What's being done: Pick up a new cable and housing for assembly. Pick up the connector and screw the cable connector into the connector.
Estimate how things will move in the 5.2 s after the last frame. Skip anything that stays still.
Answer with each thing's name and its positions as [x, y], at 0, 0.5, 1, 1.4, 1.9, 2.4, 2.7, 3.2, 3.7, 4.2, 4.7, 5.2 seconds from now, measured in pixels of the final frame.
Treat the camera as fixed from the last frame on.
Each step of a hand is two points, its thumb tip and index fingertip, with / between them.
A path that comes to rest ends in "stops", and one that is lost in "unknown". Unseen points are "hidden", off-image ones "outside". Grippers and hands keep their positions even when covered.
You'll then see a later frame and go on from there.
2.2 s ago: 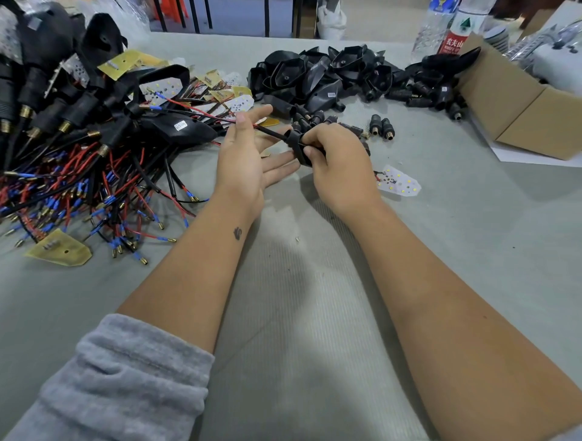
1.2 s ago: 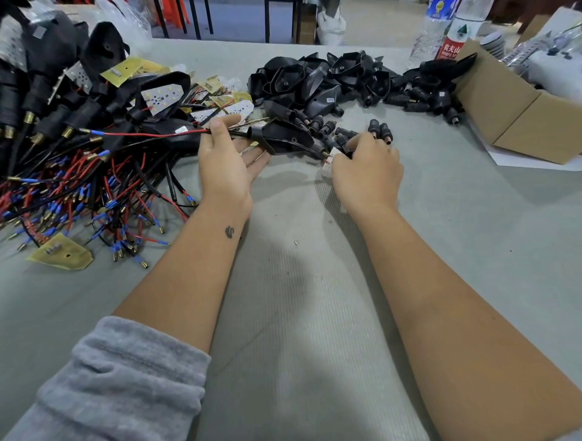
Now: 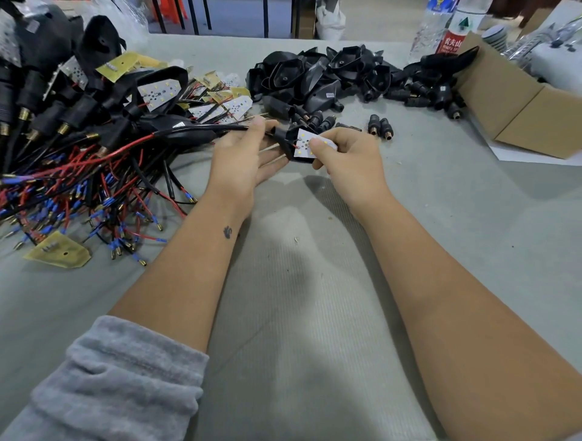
black plastic lamp housing: [293, 144] [294, 146] [297, 163] [308, 158] [316, 191] [326, 214] [332, 230] [317, 242] [301, 279] [300, 283] [300, 284] [299, 289]
white LED board with cable: [311, 145] [299, 143] [294, 159] [312, 167] [318, 196] [325, 216] [333, 233] [312, 259] [287, 305] [288, 313] [288, 314] [284, 321]
left hand: [260, 120]/[279, 127] [256, 120]/[276, 125] [301, 147]/[299, 129] [313, 147]/[319, 135] [322, 187]/[294, 126] [235, 112]/[256, 120] [197, 125]/[217, 130] [214, 129]/[233, 127] [274, 138]/[288, 143] [281, 140]/[296, 142] [297, 137]/[302, 146] [277, 134]/[289, 136]
right hand: [315, 143]/[307, 151] [309, 141]/[314, 145] [298, 154]/[313, 146] [315, 158]/[325, 151] [307, 140]/[300, 159] [296, 160]/[297, 176] [288, 173]/[299, 191] [295, 159]/[295, 186] [304, 163]/[301, 146] [326, 144]/[324, 129] [334, 117]/[331, 124] [322, 125]/[318, 132]

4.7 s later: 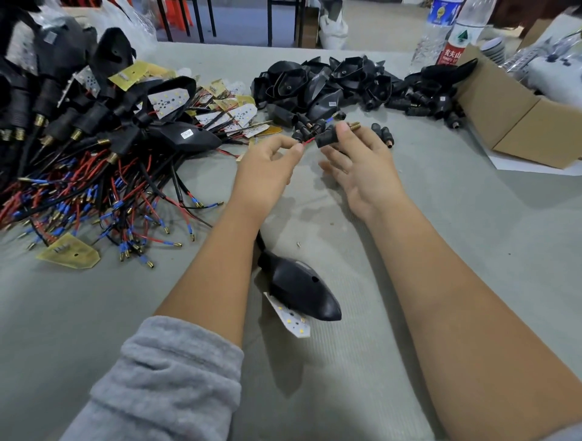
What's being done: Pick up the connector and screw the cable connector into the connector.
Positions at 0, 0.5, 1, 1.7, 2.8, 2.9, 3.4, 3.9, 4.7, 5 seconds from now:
black plastic lamp housing: [301, 287] [300, 293] [294, 293] [293, 291] [293, 295] stops
white LED board with cable: [289, 317] [285, 324] [282, 324] [284, 326] [287, 332] stops
black connector with brass thread: [332, 135] [322, 144] [314, 153] [307, 162] [331, 134] [331, 133] [330, 132] [331, 132] [326, 133] [307, 139]
left hand: [300, 145]/[305, 153] [281, 141]/[293, 143] [294, 143]/[300, 146] [296, 152]/[308, 151] [291, 136]/[297, 138] [289, 134]/[296, 138] [287, 133]/[292, 138] [291, 133]/[296, 137] [295, 137]/[299, 141] [280, 136]/[279, 132]
right hand: [336, 126]/[333, 133] [324, 133]/[321, 140] [316, 141]/[317, 150] [302, 148]/[305, 152] [336, 128]/[332, 133] [335, 126]/[332, 130] [335, 123]/[331, 124] [335, 125]/[333, 125] [331, 124]/[328, 123] [310, 132]/[307, 136]

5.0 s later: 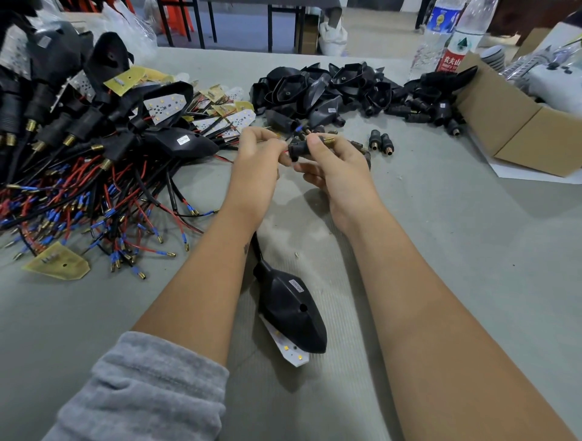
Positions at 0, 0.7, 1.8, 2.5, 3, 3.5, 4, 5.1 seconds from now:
black plastic lamp housing: [293, 307] [291, 307] [290, 313] [277, 305] [276, 306] [277, 305] [284, 309] [283, 309]
white LED board with cable: [287, 346] [286, 346] [283, 352] [256, 339] [255, 342] [257, 342] [270, 351] [268, 350]
black connector with brass thread: [306, 146] [310, 145] [308, 157] [324, 149] [322, 153] [320, 155] [312, 152] [311, 148]
left hand: [278, 143]/[277, 140] [290, 144]/[292, 144] [272, 133]/[274, 126] [286, 151]/[290, 153] [291, 150]/[295, 152] [287, 149]/[292, 153] [285, 150]/[288, 154] [280, 143]/[283, 147]
right hand: [309, 139]/[306, 143] [321, 134]/[307, 140] [336, 135]/[318, 147] [355, 138]/[338, 142] [352, 138]/[333, 144] [345, 136]/[329, 146] [332, 142]/[322, 141] [315, 142]/[320, 142]

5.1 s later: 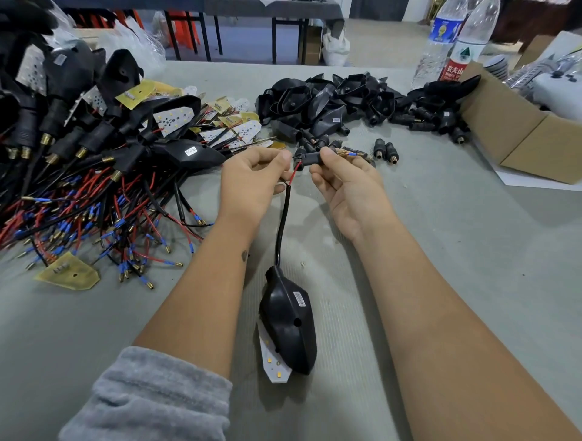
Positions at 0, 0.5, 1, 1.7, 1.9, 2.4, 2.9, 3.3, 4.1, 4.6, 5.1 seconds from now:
black plastic lamp housing: [288, 319] [287, 319] [291, 320] [291, 320] [290, 320] [285, 315] [278, 298] [270, 289] stops
white LED board with cable: [274, 361] [273, 361] [280, 365] [281, 366] [279, 365] [274, 355] [259, 330] [254, 325] [252, 319] stops
black connector with brass thread: [316, 158] [316, 158] [316, 160] [318, 153] [325, 153] [325, 156] [346, 149] [336, 152] [324, 155] [322, 160] [314, 159]
left hand: [286, 153]/[288, 157] [290, 157]/[292, 159] [297, 163]/[299, 165] [294, 162]/[298, 159] [302, 162]/[307, 157] [299, 172]/[304, 167] [301, 173]/[307, 174] [298, 164]/[304, 166] [304, 159]/[309, 170] [296, 166]/[298, 170] [287, 160]/[294, 162]
right hand: [319, 152]/[325, 152] [320, 153]/[323, 147] [315, 153]/[322, 160] [316, 154]/[317, 158] [321, 149]/[321, 156] [318, 153]/[319, 156] [342, 143]/[340, 149] [332, 146]/[332, 151] [317, 150]/[315, 156] [315, 154]/[310, 162] [307, 152]/[305, 167]

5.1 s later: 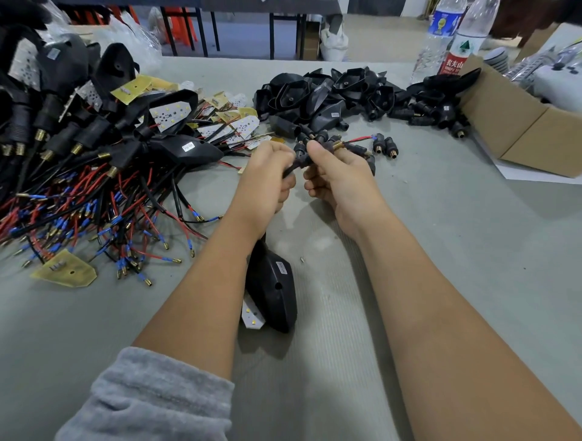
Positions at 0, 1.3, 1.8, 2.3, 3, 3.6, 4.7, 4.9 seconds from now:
black plastic lamp housing: [272, 286] [274, 290] [269, 282] [268, 283] [263, 291] [265, 279] [269, 247] [271, 246]
white LED board with cable: [251, 314] [257, 319] [246, 308] [244, 303] [240, 320] [242, 298] [251, 237] [253, 236]
black connector with brass thread: [314, 154] [308, 166] [317, 169] [313, 174] [296, 183] [295, 179] [294, 188] [289, 186]
left hand: [286, 154]/[293, 156] [293, 144]/[301, 189] [306, 163]/[312, 184] [302, 162]/[303, 192] [297, 156]/[307, 183] [297, 154]/[311, 183] [301, 163]/[310, 190] [296, 160]/[307, 187]
right hand: [306, 146]/[304, 162] [337, 133]/[322, 149] [348, 136]/[333, 149] [361, 134]/[342, 146] [347, 132]/[329, 148] [351, 134]/[334, 139] [366, 143]/[357, 143] [353, 139]/[344, 142]

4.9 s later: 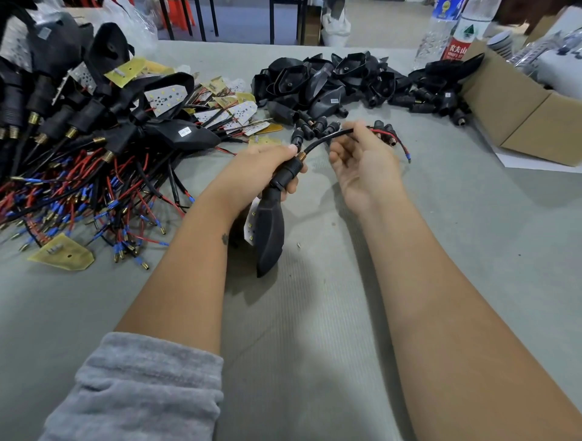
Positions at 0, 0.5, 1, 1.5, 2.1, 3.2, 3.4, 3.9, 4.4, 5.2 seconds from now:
black plastic lamp housing: [268, 232] [289, 223] [285, 205] [295, 142] [295, 143] [285, 143] [284, 142] [278, 141] [257, 141] [242, 129]
white LED board with cable: [250, 223] [290, 211] [291, 197] [304, 144] [302, 142] [286, 143] [286, 141] [280, 141] [261, 143] [245, 131]
black connector with brass thread: [286, 172] [277, 154] [296, 142] [360, 134] [351, 136] [344, 131] [343, 132] [338, 129] [320, 136] [301, 129]
left hand: [293, 145]/[304, 173] [253, 113]/[274, 136] [283, 137]/[296, 132] [307, 156]/[305, 140] [295, 133]/[299, 142] [279, 133]/[261, 147] [279, 131]/[263, 143] [270, 133]/[273, 132] [254, 133]/[253, 129] [235, 116]/[247, 125]
right hand: [351, 124]/[342, 127] [272, 151]/[271, 149] [281, 165]/[298, 124] [322, 131]/[352, 120] [308, 151]/[338, 123] [319, 124]/[318, 118] [310, 136]/[320, 118] [316, 125]/[317, 121] [348, 128]/[353, 133] [335, 135]/[333, 131]

